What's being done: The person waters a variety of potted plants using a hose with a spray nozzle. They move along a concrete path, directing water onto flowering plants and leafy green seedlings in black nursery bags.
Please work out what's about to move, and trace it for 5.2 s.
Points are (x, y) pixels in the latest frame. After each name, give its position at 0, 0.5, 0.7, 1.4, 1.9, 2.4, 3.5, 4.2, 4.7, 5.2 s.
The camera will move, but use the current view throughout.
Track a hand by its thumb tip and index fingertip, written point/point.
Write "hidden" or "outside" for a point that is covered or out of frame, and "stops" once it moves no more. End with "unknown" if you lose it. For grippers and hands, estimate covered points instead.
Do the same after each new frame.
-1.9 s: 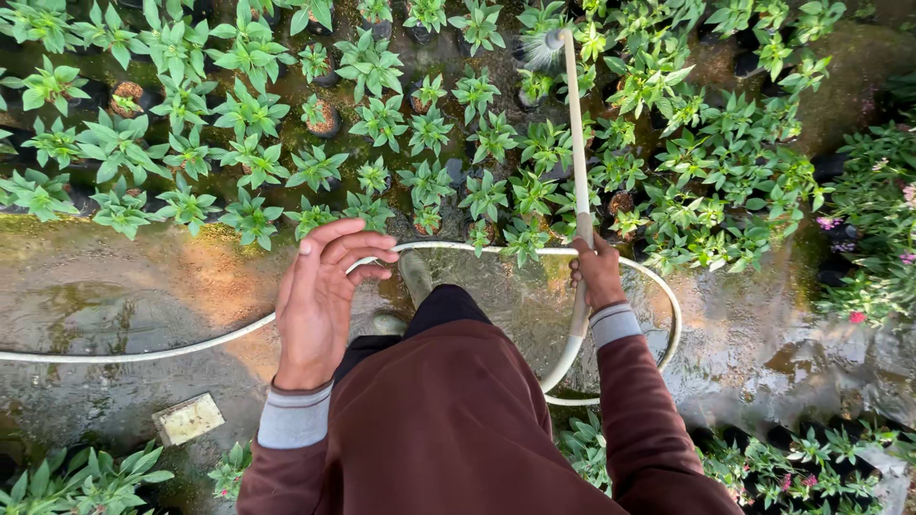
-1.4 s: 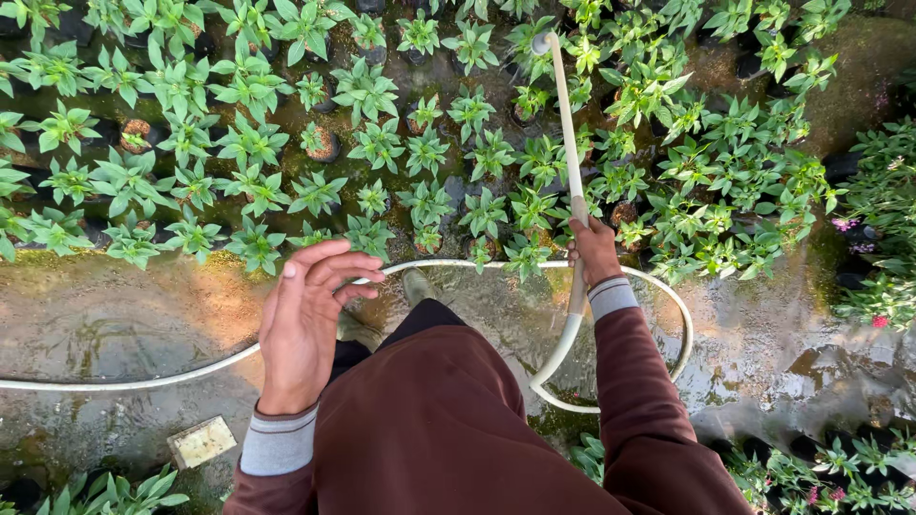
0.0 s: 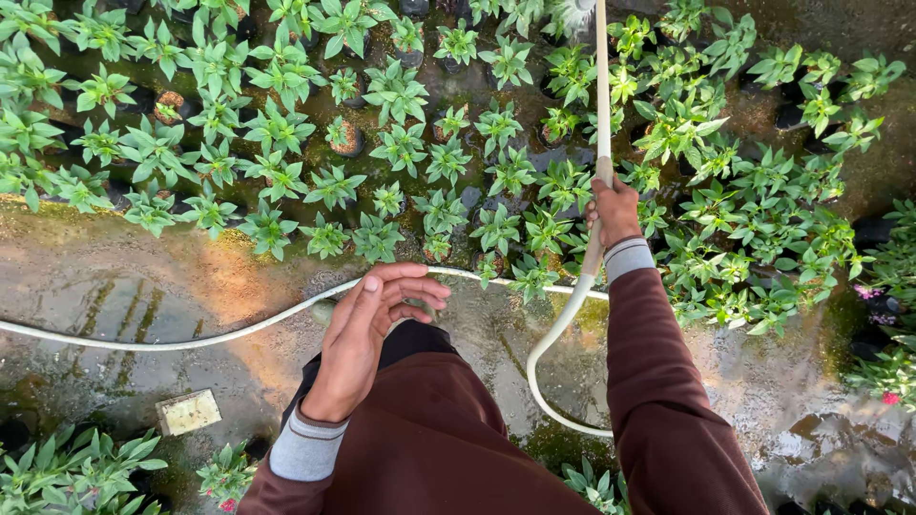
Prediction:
white hose spray wand: (604, 122) (593, 116) (586, 120) (572, 108) (559, 100) (527, 103) (519, 141) (524, 189) (498, 186) (494, 186)
left hand: (371, 276)/(424, 273) (377, 279)/(431, 275) (386, 282)/(437, 279) (381, 265)/(433, 261) (356, 262)/(411, 254) (355, 264)/(410, 255) (352, 259)/(409, 250) (341, 258)/(400, 252) (280, 271)/(345, 262) (276, 279)/(341, 264)
right hand: (587, 166)/(586, 165) (582, 168)/(585, 166) (578, 171)/(577, 170) (563, 158)/(566, 153) (549, 148)/(553, 145) (522, 151)/(529, 145) (516, 197)/(529, 187) (514, 248)/(523, 239) (487, 241)/(498, 233) (484, 238)/(487, 237)

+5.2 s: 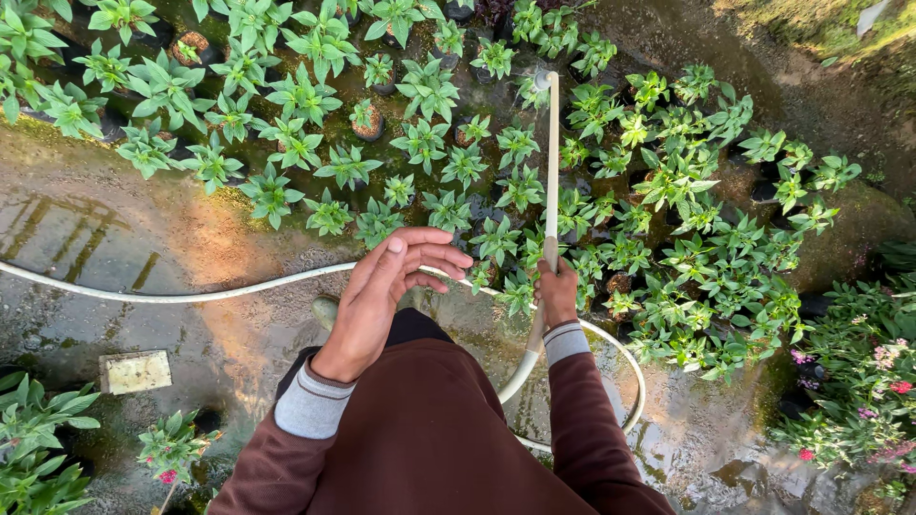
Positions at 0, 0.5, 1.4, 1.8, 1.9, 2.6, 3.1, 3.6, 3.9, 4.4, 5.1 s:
white hose spray wand: (552, 197) (559, 238) (477, 297) (471, 305) (476, 310) (517, 399) (523, 403) (494, 420) (473, 442) (479, 443) (465, 479)
left hand: (396, 239)/(448, 238) (447, 250)/(495, 254) (267, 279)/(332, 293) (254, 303)/(318, 315) (270, 313)/(332, 324) (436, 423)/(477, 432) (455, 457)/(494, 463) (384, 429)/(426, 440) (368, 419)/(414, 429) (374, 415)/(421, 427) (408, 400)/(452, 413)
right hand: (535, 243)/(534, 243) (541, 295)/(548, 285) (455, 359)/(475, 345) (448, 354)/(465, 343) (453, 358)/(470, 346) (490, 472)/(500, 452) (500, 463)/(510, 441) (461, 493)/(475, 470) outside/(457, 509) outside/(467, 513) outside

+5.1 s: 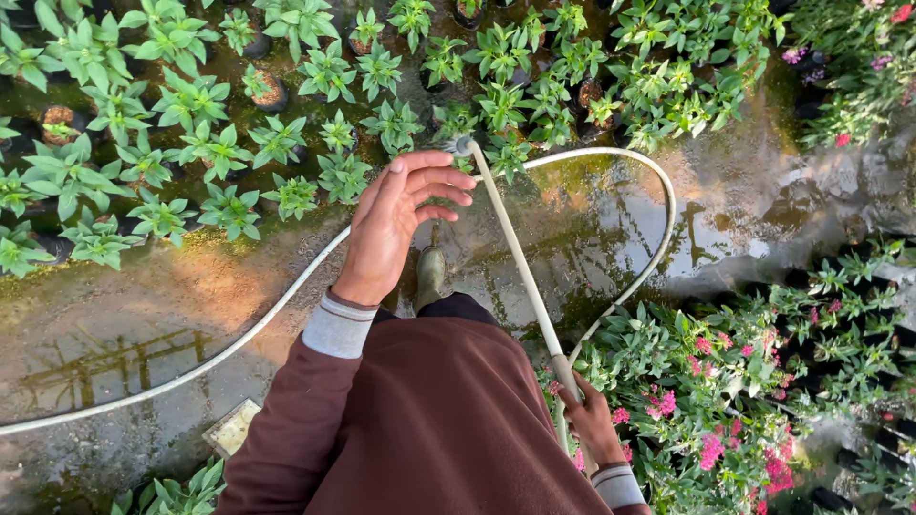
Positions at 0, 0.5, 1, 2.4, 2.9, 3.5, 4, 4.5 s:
white hose spray wand: (532, 293) (523, 319) (520, 317) (528, 302) (535, 313) (513, 305) (503, 296) (488, 268)
left hand: (395, 162)/(448, 161) (410, 171)/(462, 175) (419, 176)/(470, 181) (384, 193)/(435, 191) (399, 196)/(439, 191) (389, 192)/(428, 186) (379, 187)/(418, 181) (355, 184)/(397, 176)
right hand: (553, 382)/(564, 362) (534, 408)/(546, 390) (530, 403)/(540, 383) (545, 390)/(550, 370) (549, 400)/(558, 381) (548, 397)/(552, 372) (540, 386)/(544, 361) (519, 351)/(523, 328)

